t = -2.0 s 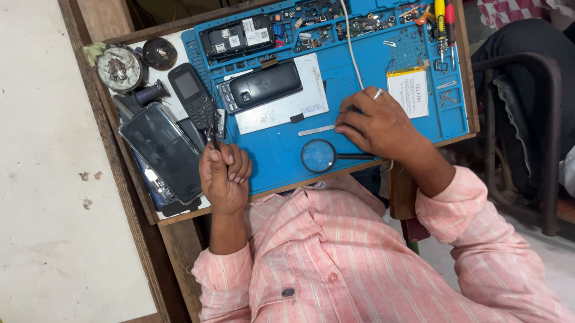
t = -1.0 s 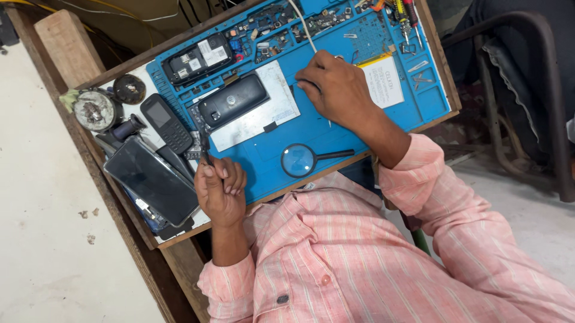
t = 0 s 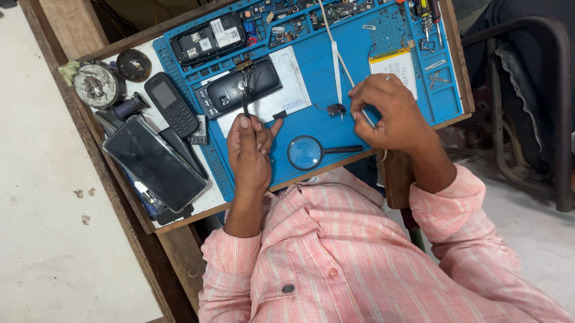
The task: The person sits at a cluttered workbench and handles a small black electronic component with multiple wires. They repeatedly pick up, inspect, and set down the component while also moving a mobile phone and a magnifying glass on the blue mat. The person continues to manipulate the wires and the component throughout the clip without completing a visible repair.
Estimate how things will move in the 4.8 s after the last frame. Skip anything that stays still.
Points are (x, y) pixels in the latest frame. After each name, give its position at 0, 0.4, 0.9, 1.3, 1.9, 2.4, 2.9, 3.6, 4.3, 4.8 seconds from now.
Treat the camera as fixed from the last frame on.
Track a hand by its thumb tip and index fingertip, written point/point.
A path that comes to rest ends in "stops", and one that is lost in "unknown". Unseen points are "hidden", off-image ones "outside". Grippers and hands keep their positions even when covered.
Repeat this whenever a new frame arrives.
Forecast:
bundle of thin black wires with small components: (245, 99) (262, 102) (274, 103) (277, 105) (269, 106) (292, 107) (289, 110) (301, 113) (294, 111) (281, 109)
small black wired speaker component: (335, 109) (336, 99) (290, 112) (286, 123) (292, 121) (297, 118) hidden hidden (306, 117) (342, 108)
left hand: (241, 119)/(261, 132) (257, 121)/(272, 133) (271, 122)/(289, 128) (275, 123)/(292, 124) (267, 122)/(286, 127) (289, 124)/(296, 120) (283, 125)/(290, 132) (292, 127)/(297, 133) (290, 128)/(293, 143) (278, 127)/(290, 142)
right hand: (358, 115)/(359, 112) (358, 107)/(357, 102) (299, 132)/(302, 132) (293, 139)/(297, 141) (319, 119)/(321, 121) (294, 136)/(300, 135) (295, 139)/(301, 131) (305, 122)/(308, 122) (314, 120)/(318, 114) (347, 113)/(355, 107)

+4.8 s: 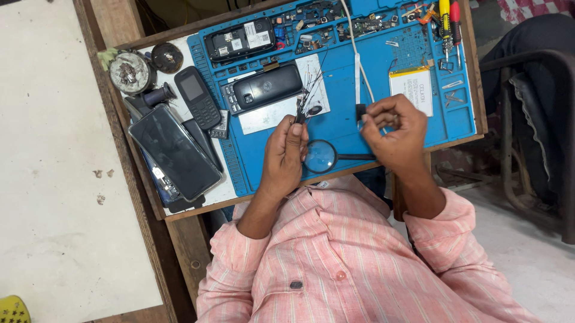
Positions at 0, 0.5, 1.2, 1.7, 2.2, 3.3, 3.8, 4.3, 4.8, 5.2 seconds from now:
bundle of thin black wires with small components: (302, 106) (324, 115) (337, 120) (336, 124) (335, 124) (330, 128) (339, 115) (338, 117) (358, 99) (350, 105)
small black wired speaker component: (360, 111) (347, 112) (327, 112) (328, 114) (326, 114) (330, 111) (344, 98) (346, 99) (371, 81) (357, 87)
left hand: (298, 123)/(307, 139) (320, 130)/(320, 138) (321, 135)/(325, 154) (326, 135)/(327, 153) (326, 136)/(323, 148) (295, 115)/(310, 123) (290, 140)/(284, 121) (298, 151)/(294, 145) (295, 152)/(291, 150) (277, 132)/(274, 125)
right hand: (365, 117)/(373, 112) (336, 135)/(326, 131) (339, 144)/(327, 124) (337, 140)/(329, 126) (336, 133)/(334, 125) (332, 126)/(332, 121) (345, 110)/(345, 107) (347, 111)/(347, 107) (372, 95)/(372, 90) (357, 102)/(357, 99)

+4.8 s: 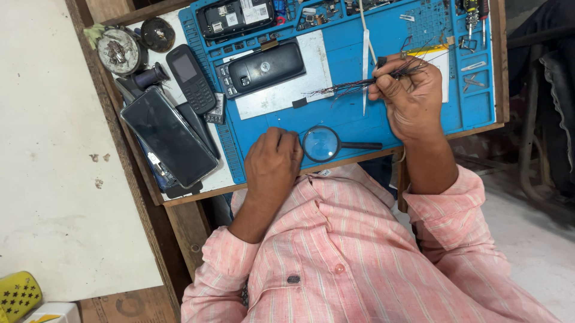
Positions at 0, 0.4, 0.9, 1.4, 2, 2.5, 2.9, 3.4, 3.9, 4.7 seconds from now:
bundle of thin black wires with small components: (367, 83) (357, 89) (363, 95) (363, 91) (353, 90) (333, 81) (348, 94) (346, 95) stops
small black wired speaker component: (382, 61) (366, 69) (356, 82) (356, 77) (361, 67) (376, 58) hidden hidden hidden hidden
left hand: (297, 140)/(292, 138) (276, 120)/(272, 113) (337, 104)/(336, 101) (347, 105)/(345, 93) (341, 102)/(342, 97) (326, 95)/(335, 91) (338, 106)/(344, 103) (336, 114)/(340, 113) (334, 114)/(342, 113) (331, 112)/(337, 112)
right hand: (383, 77)/(383, 71) (365, 85)/(366, 82) (353, 101)/(353, 95) (351, 96)/(353, 90) (349, 98)/(356, 77) (397, 65)/(372, 65) (352, 105)/(347, 92) (343, 107)/(339, 102) (347, 108)/(343, 105) (343, 107)/(342, 94)

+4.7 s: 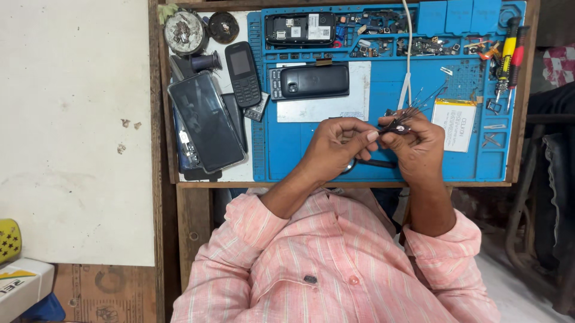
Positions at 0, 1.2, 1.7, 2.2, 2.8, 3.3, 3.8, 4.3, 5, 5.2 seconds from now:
bundle of thin black wires with small components: (392, 127) (379, 118) (385, 125) (390, 125) (393, 130) (392, 129) (399, 122) (408, 124) (392, 123) (392, 124)
left hand: (373, 135)/(377, 136) (368, 128)/(371, 122) (374, 129)/(379, 122) (380, 129)/(383, 124) (381, 133)/(386, 125) (383, 133)/(389, 124) (380, 138)/(392, 121) (377, 138)/(396, 121) (380, 128)/(385, 122) (379, 130)/(384, 124)
right hand: (384, 134)/(385, 122) (383, 134)/(384, 126) (382, 135)/(397, 119) (383, 139)/(405, 109) (393, 137)/(412, 90) (391, 138)/(405, 97) (391, 130)/(411, 97) (396, 134)/(417, 96) (391, 130)/(420, 98) (394, 128)/(458, 93)

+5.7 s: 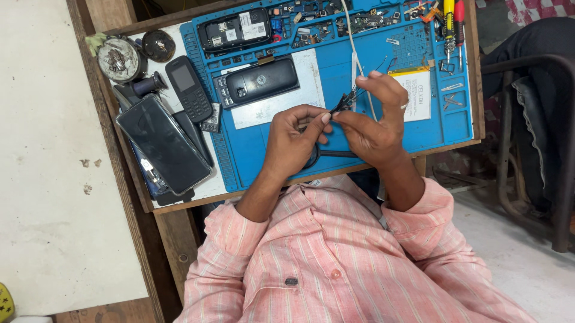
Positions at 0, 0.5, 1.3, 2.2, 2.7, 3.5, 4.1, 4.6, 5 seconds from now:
bundle of thin black wires with small components: (338, 108) (336, 107) (334, 118) (329, 114) (328, 116) (345, 111) (344, 106) (341, 107) (334, 118)
left hand: (328, 117)/(332, 116) (326, 120)/(333, 117) (330, 122)/(332, 114) (322, 115)/(322, 110) (328, 117)/(330, 118) (336, 121)/(341, 116) (335, 120)/(337, 112) (334, 121)/(333, 112) (335, 133)/(336, 105)
right hand: (334, 118)/(338, 116) (332, 116)/(331, 110) (337, 117)/(340, 111) (341, 117)/(341, 99) (337, 117)/(336, 117) (344, 119)/(340, 119) (340, 115)/(347, 113) (341, 124)/(348, 108) (343, 119)/(346, 114)

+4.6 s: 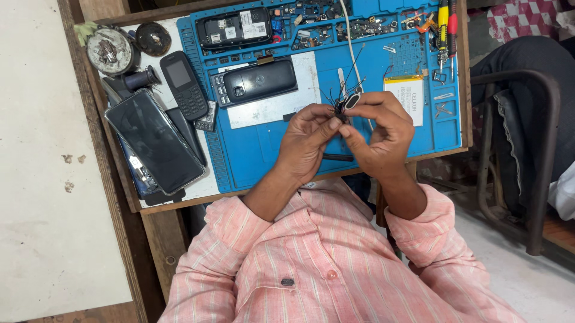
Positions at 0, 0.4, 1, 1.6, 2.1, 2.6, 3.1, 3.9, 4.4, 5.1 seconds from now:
bundle of thin black wires with small components: (342, 109) (335, 121) (319, 125) (314, 127) (313, 128) (305, 123) (323, 138) (322, 135) (322, 137) (323, 128)
left hand: (334, 124)/(333, 114) (336, 135)/(337, 108) (331, 131)/(329, 120) (331, 131)/(329, 121) (334, 132)/(329, 123) (323, 123)/(316, 116) (331, 133)/(333, 129) (334, 132)/(334, 125) (327, 131)/(332, 126) (329, 131)/(332, 122)
right hand: (341, 127)/(350, 111) (344, 122)/(348, 117) (343, 123)/(345, 119) (340, 125)/(348, 122) (343, 129)/(349, 134) (351, 134)/(360, 137) (349, 125)/(355, 121) (347, 128)/(349, 118) (340, 136)/(342, 124) (340, 134)/(339, 127)

